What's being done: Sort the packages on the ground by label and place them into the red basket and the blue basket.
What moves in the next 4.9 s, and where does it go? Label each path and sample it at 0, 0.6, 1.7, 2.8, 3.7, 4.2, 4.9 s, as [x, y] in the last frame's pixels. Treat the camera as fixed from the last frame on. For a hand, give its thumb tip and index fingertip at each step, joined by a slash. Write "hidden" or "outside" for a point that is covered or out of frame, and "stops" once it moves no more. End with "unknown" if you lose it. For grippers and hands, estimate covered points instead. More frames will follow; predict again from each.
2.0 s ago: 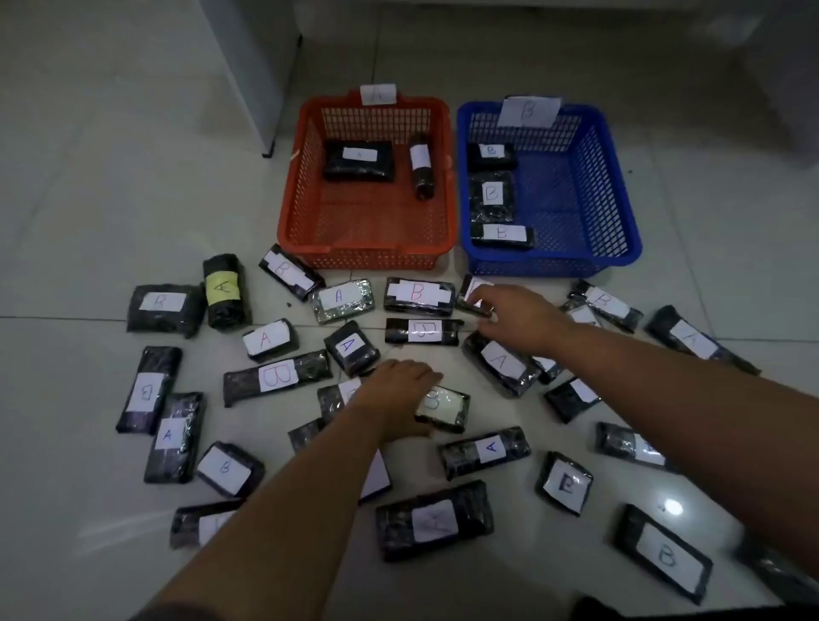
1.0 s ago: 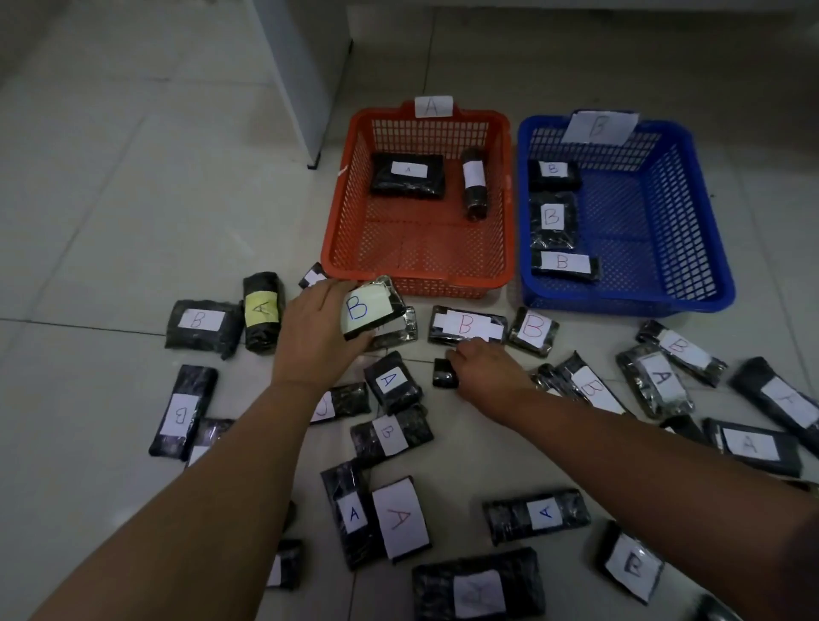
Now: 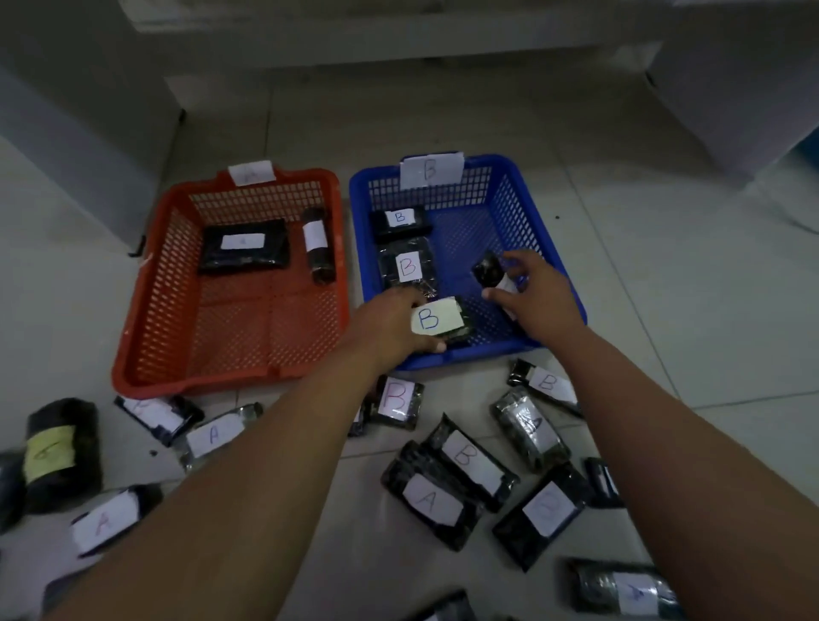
package with pale green B label: [439, 319] [434, 338] [427, 349] stops
slim black package with B label: [494, 275] [495, 307] [485, 319] stops
black package with wide red B label: hidden hidden [319, 418] [251, 383] [170, 429] [174, 402] [476, 260]
black package with thin A label: [431, 499] [431, 499] [431, 499] [369, 442] [263, 337] [282, 345] [282, 345]
left hand: [441, 349]/[427, 302] [421, 346]/[425, 317] [282, 471]/[291, 449] [235, 433]/[230, 353] [155, 466]/[168, 384] [152, 447]/[168, 377] [384, 362]/[374, 305]
right hand: [483, 293]/[500, 257] [484, 311]/[499, 285] [372, 466]/[367, 444] [369, 484]/[376, 412] [280, 365]/[266, 315] [191, 340]/[195, 293] [486, 293]/[488, 243]

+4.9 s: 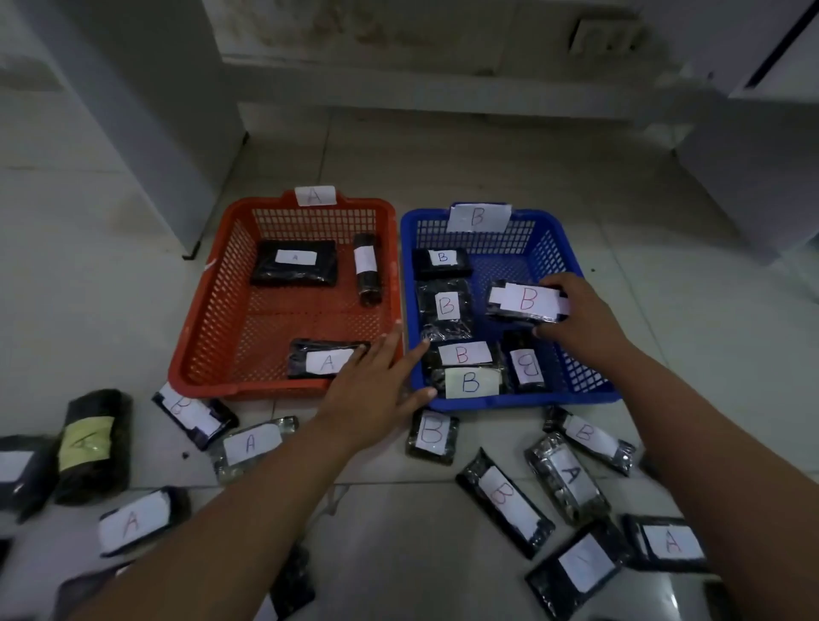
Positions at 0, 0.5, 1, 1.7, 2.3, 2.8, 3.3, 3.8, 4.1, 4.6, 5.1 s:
black package with wide red B label: [526, 301] [504, 302] stops
black roll with yellow A label: [92, 444] [92, 444] [92, 444] [93, 425] [32, 349] [133, 324] [277, 308] [277, 324] [270, 330] stops
shiny olive package with A label: [253, 446] [253, 446] [253, 446] [233, 454] [239, 453] [259, 469] [334, 278] [337, 323] stops
left hand: [435, 389]/[428, 332] [434, 389]/[428, 331] [326, 361]/[340, 327] [134, 449]/[66, 422] [43, 397]/outside [134, 376]/[94, 309] [265, 336]/[258, 289] [268, 349]/[253, 319] [170, 319]/[161, 288] outside [22, 521]/[18, 451]
right hand: [534, 333]/[539, 286] [521, 324]/[520, 298] [423, 346]/[410, 317] [251, 461]/[239, 436] [289, 474]/[246, 430] [303, 499]/[252, 455] [352, 302]/[337, 268] [345, 322]/[345, 317] [308, 304]/[297, 287] [95, 463]/[74, 435] [156, 543]/[127, 487]

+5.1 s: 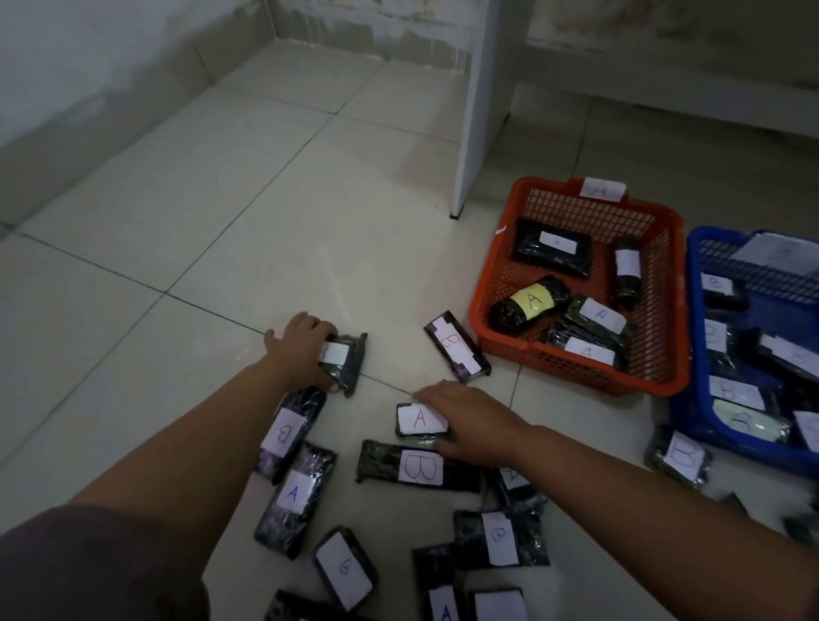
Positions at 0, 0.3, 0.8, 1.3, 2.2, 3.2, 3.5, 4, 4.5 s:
wide grey pouch with B label: [338, 357] [331, 310] [501, 268] [510, 275] outside [786, 312] stops
small package with red A label: [421, 419] [428, 389] [641, 279] [590, 283] stops
long black package with large B label: [418, 466] [418, 466] [418, 466] [418, 466] [418, 466] [418, 466] [418, 466] [421, 465] [420, 436]
small black package with blue A label: [514, 483] [514, 483] [514, 483] [514, 483] [514, 483] [514, 483] [514, 483] [513, 475] [501, 466]
left hand: [334, 385]/[334, 333] [342, 340]/[320, 297] [520, 305]/[504, 242] [535, 305]/[515, 243] [738, 406]/[722, 336] [737, 406]/[724, 337] [636, 383]/[645, 360] [416, 488]/[431, 427] [409, 464]/[418, 422]
right hand: [432, 443]/[414, 391] [440, 409]/[423, 366] [645, 303]/[651, 262] [601, 297]/[599, 281] outside outside [701, 403]/[695, 377] [524, 497]/[524, 447] [489, 485]/[511, 427]

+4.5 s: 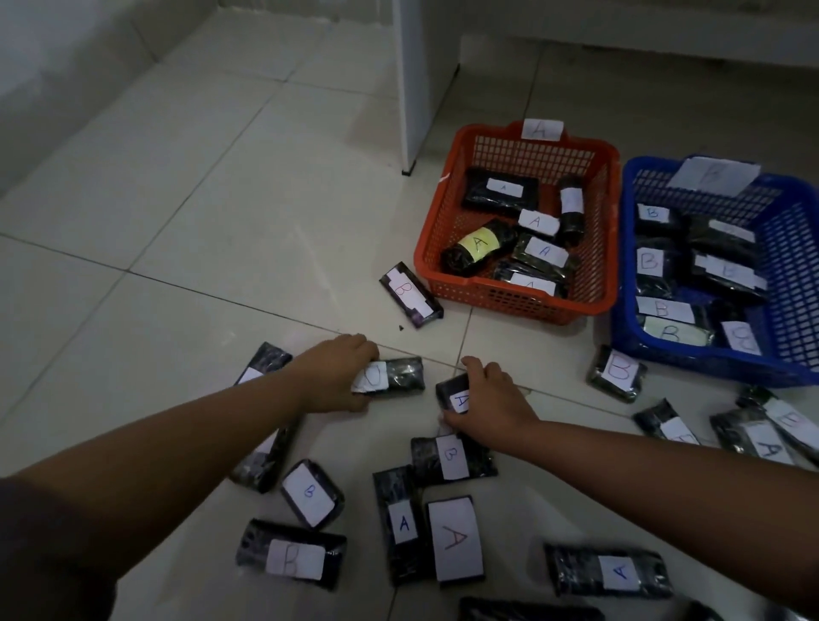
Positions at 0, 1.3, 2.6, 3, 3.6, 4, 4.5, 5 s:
long black package with large B label: [377, 376] [476, 310] [634, 263] [639, 261] [647, 257] stops
small black package with blue A label: [457, 398] [555, 249] stops
long black package with blue B label: [260, 369] [260, 369] [260, 369] [260, 369] [260, 369] [262, 376] [289, 317] [352, 286]
black package with notched red B label: [411, 293] [411, 293] [411, 293] [411, 293] [411, 293] [411, 293] [401, 296] [457, 293]
left hand: [366, 400]/[373, 363] [471, 337]/[480, 271] [633, 364]/[649, 301] [578, 296]/[602, 252] [252, 350]/[240, 321] [289, 382]/[252, 367] [300, 338]/[287, 301] [368, 310]/[350, 265]
right hand: [440, 412]/[461, 360] [541, 256]/[541, 232] [630, 260]/[637, 238] [630, 235]/[623, 223] [445, 433]/[428, 415] [400, 364]/[393, 339] [421, 347]/[416, 328] [475, 321]/[472, 261]

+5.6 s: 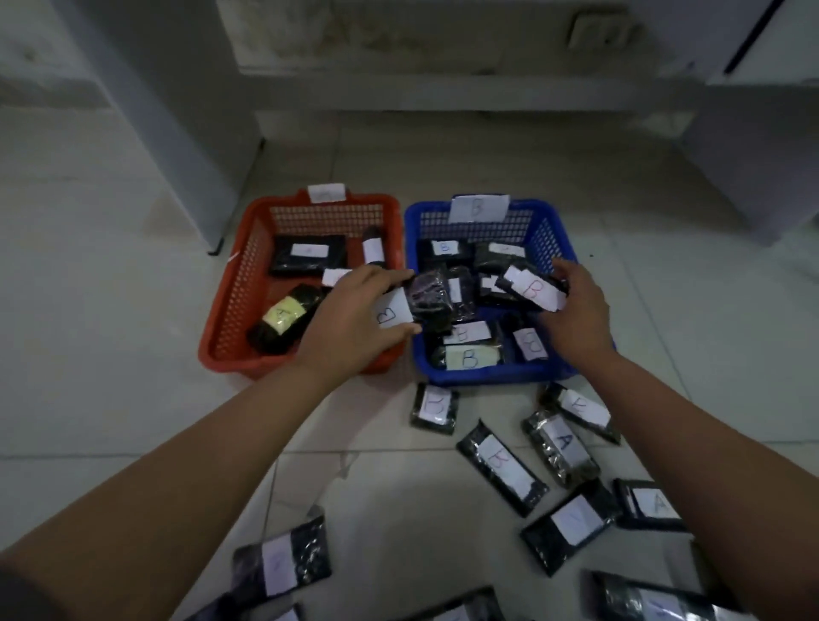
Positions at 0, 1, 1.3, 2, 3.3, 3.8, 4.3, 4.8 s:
long black package with blue B label: [412, 303] [484, 322] [498, 324] [534, 319] [538, 326] stops
black package with notched red B label: [534, 288] [509, 331] stops
small square package with red B label: [435, 407] [435, 407] [435, 407] [435, 407] [418, 447] [459, 314] [464, 346] [463, 354]
long black package with red B label: [502, 467] [502, 467] [502, 467] [502, 467] [508, 435] [541, 260] [485, 274] [483, 281]
left hand: [418, 330]/[408, 270] [489, 345]/[483, 274] [506, 342]/[496, 263] [513, 343]/[513, 328] [417, 472]/[426, 416] [474, 342]/[458, 285] [467, 362]/[455, 326] [476, 366]/[475, 337]
right hand: [539, 313]/[552, 264] [529, 319]/[516, 313] [514, 318]/[508, 310] [566, 328]/[560, 312] [515, 460]/[519, 404] [540, 289]/[558, 246] [491, 294]/[496, 268] [546, 346]/[542, 330]

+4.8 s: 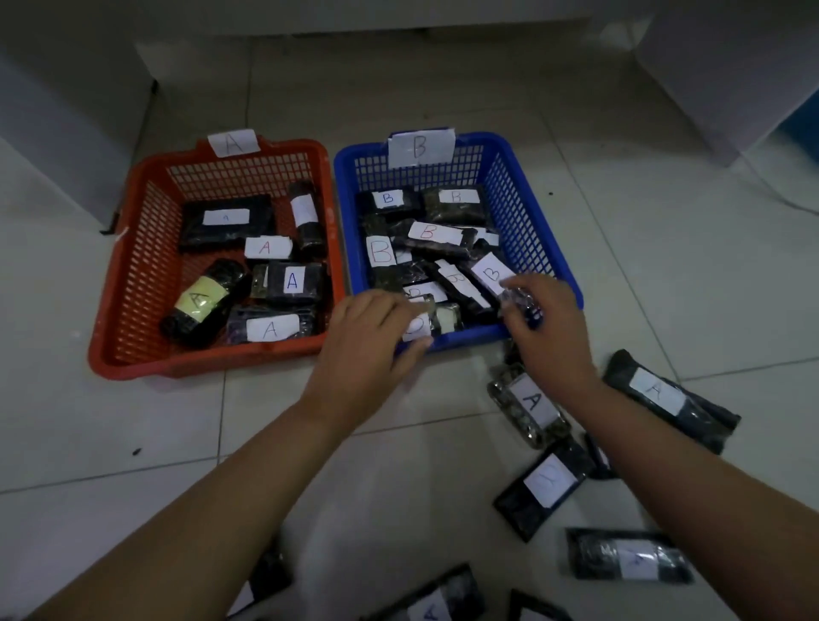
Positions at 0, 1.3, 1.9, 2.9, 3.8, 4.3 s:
flat black package with faint B label: [544, 487] [414, 309] [437, 261] [433, 269] stops
shiny package with black A label: [529, 405] [515, 396] [525, 290] [235, 248] [161, 263] [189, 262]
left hand: [428, 337]/[424, 303] [398, 361]/[382, 311] [419, 284]/[411, 254] [227, 354]/[232, 324] [204, 365]/[214, 343] [199, 365]/[206, 328]
right hand: [506, 304]/[501, 285] [507, 427]/[525, 373] [506, 319]/[535, 255] [239, 285]/[248, 221] [192, 279]/[162, 247] [214, 257]/[215, 230]

